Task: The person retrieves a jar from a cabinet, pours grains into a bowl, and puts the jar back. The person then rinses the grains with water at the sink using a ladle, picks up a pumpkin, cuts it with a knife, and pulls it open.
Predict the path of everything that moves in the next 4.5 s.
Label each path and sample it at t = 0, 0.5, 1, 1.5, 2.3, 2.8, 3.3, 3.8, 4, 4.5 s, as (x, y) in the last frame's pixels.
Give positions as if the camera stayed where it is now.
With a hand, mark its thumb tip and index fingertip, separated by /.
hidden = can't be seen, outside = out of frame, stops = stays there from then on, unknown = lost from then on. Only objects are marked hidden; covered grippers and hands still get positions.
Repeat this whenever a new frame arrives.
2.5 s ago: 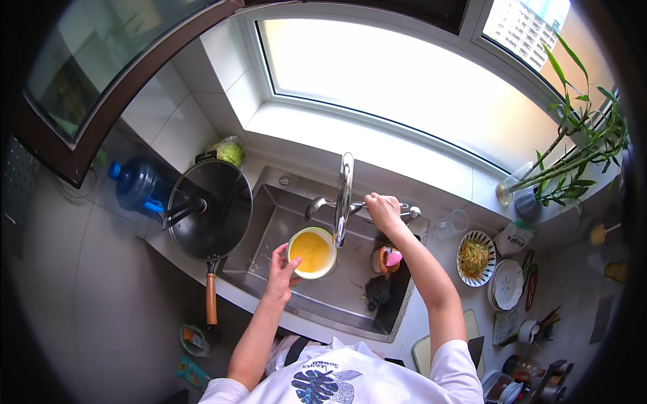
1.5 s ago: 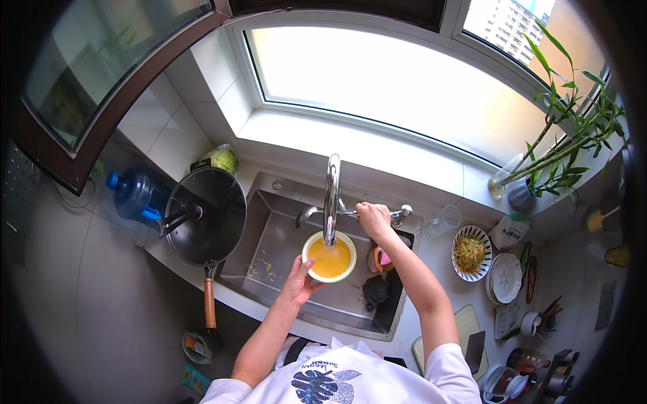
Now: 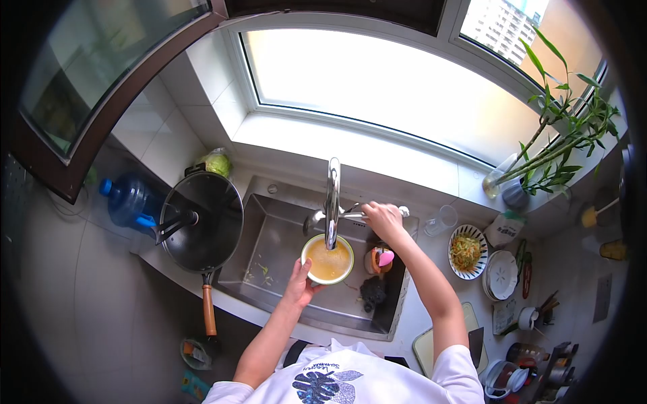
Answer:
green-rimmed bowl of yellow grains: (328, 260) (312, 272) (303, 276) (293, 274) (293, 276) (288, 275) stops
steel ladle: hidden (375, 276) (316, 273) (311, 288) (312, 273) (308, 276) (301, 295) (309, 270) (306, 270) (301, 278)
chrome faucet lever: (354, 213) (323, 219) stops
left hand: (309, 260)/(310, 256) (291, 273)/(294, 269) (283, 277)/(288, 272) (275, 277)/(278, 273) (272, 278)/(277, 271) (267, 278)/(272, 271) (266, 279)/(272, 270) stops
right hand: (365, 219)/(368, 213) (401, 319)/(397, 311) (351, 305)/(344, 286) (330, 313)/(332, 311) (336, 320)/(335, 300) (335, 311)/(332, 293) (321, 315)/(322, 318) (335, 317)/(334, 300) (338, 321)/(336, 298) (332, 319)/(328, 299)

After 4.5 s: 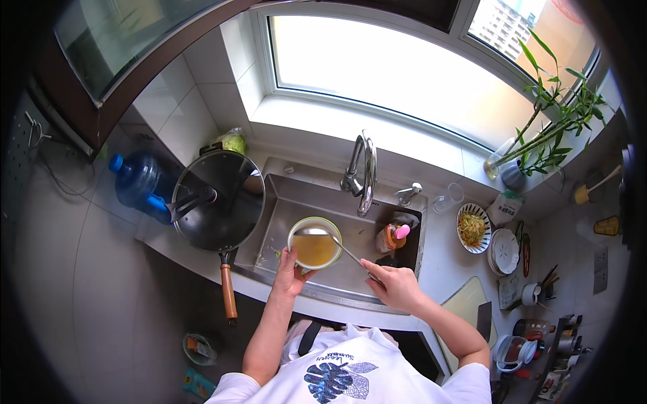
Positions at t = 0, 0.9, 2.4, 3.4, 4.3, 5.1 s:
green-rimmed bowl of yellow grains: (314, 243) (320, 239) (328, 235) (327, 234) (353, 223) (362, 224)
steel ladle: (338, 242) (386, 240) (375, 248) (378, 248) hidden hidden
chrome faucet lever: (355, 186) (355, 186) (355, 186) (355, 186) (374, 185) (368, 191)
left hand: (293, 247)/(296, 242) (301, 243)/(296, 240) (313, 241)/(298, 234) (318, 242)/(298, 230) (332, 231)/(329, 230) (340, 231)/(337, 228)
right hand: (370, 281)/(365, 261) (410, 281)/(409, 263) (404, 268)/(396, 255) (406, 263)/(408, 263) (381, 195)/(382, 197) (380, 204)/(380, 205)

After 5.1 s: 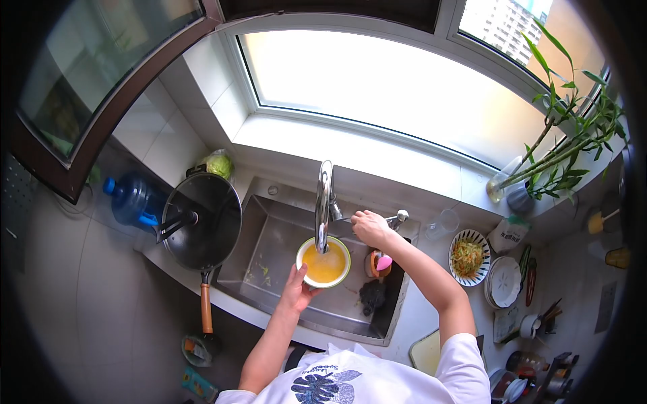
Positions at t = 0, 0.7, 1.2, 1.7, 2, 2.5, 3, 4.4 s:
green-rimmed bowl of yellow grains: (323, 262) (347, 291) (409, 396) outside outside stops
steel ladle: hidden (377, 263) outside outside outside outside stops
left hand: (305, 264)/(306, 259) (328, 285)/(329, 280) (407, 382)/(405, 374) outside outside outside outside unknown
right hand: (360, 233)/(360, 233) (393, 306)/(399, 297) outside outside outside outside outside unknown

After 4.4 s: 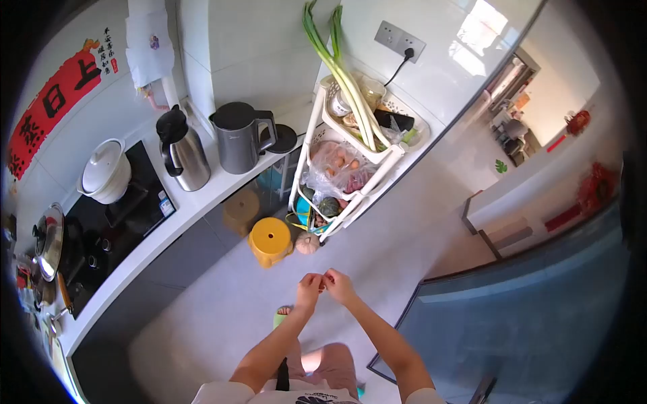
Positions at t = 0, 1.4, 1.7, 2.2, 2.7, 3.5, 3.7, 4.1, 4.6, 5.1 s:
tan pumpkin: (307, 242) (307, 242) (307, 242) (305, 242) (306, 248) (263, 337) outside hidden hidden hidden
left hand: (317, 275)/(321, 278) (333, 270)/(334, 268) (314, 262)/(315, 260) (309, 268)/(311, 267) (307, 274)/(308, 272) (270, 375)/(250, 367) outside unknown
right hand: (323, 276)/(325, 277) (329, 259)/(330, 260) (311, 246)/(317, 248) (307, 244)/(310, 243) (308, 245)/(313, 244) (286, 318)/(256, 299) outside/(201, 379) unknown

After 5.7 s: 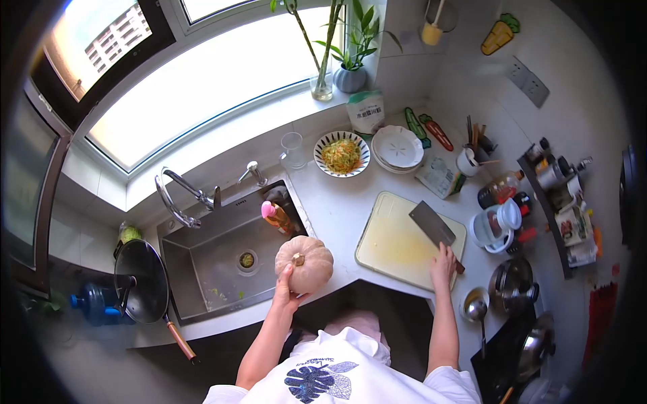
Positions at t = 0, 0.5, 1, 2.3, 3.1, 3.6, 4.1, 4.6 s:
tan pumpkin: (304, 265) (319, 249) (325, 252) (330, 251) (331, 245) stops
cleaver with wooden handle: (434, 226) (432, 226) (421, 225) (335, 245) (339, 246) (342, 246) (346, 254) (343, 255)
left hand: (291, 266)/(292, 266) (316, 254)/(309, 260) (319, 257)/(293, 229) (326, 262)/(299, 235) (330, 241)/(331, 228) (335, 244)/(326, 233) (339, 251)/(330, 241) (334, 251)/(331, 241)
right hand: (435, 260)/(443, 244) (444, 253)/(448, 239) (428, 249)/(427, 248) (366, 271)/(367, 264) (363, 264)/(365, 263) (362, 256)/(364, 257) (366, 265)/(367, 266) (361, 266)/(362, 265)

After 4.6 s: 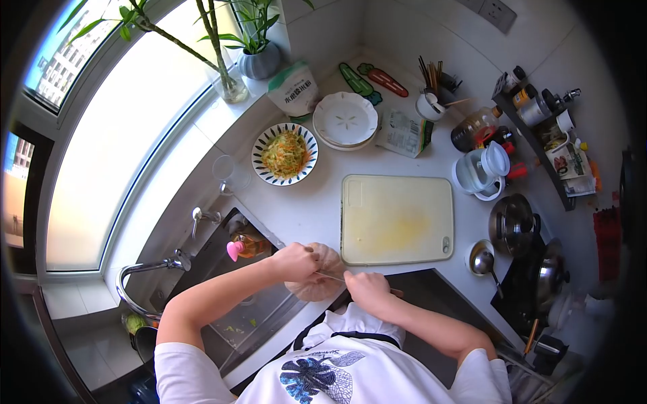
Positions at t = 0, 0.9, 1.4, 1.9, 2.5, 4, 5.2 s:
tan pumpkin: (315, 273) (309, 271) (305, 272) (307, 268) (308, 268) (282, 280) (289, 278)
cleaver with wooden handle: (330, 276) (316, 264) (311, 266) (313, 256) (315, 261) (340, 213) (332, 219)
left hand: (318, 279)/(310, 268) (309, 284)/(281, 277) (299, 282)/(281, 273) (304, 279)/(282, 271) (307, 278)/(283, 271) (278, 294)/(259, 283) (284, 289)/(268, 268)
right hand: (351, 283)/(352, 282) (343, 281)/(347, 280) (339, 284)/(342, 283) (346, 276)/(348, 274) (342, 276)/(346, 276) (363, 233)/(359, 214) (305, 273)/(294, 242)

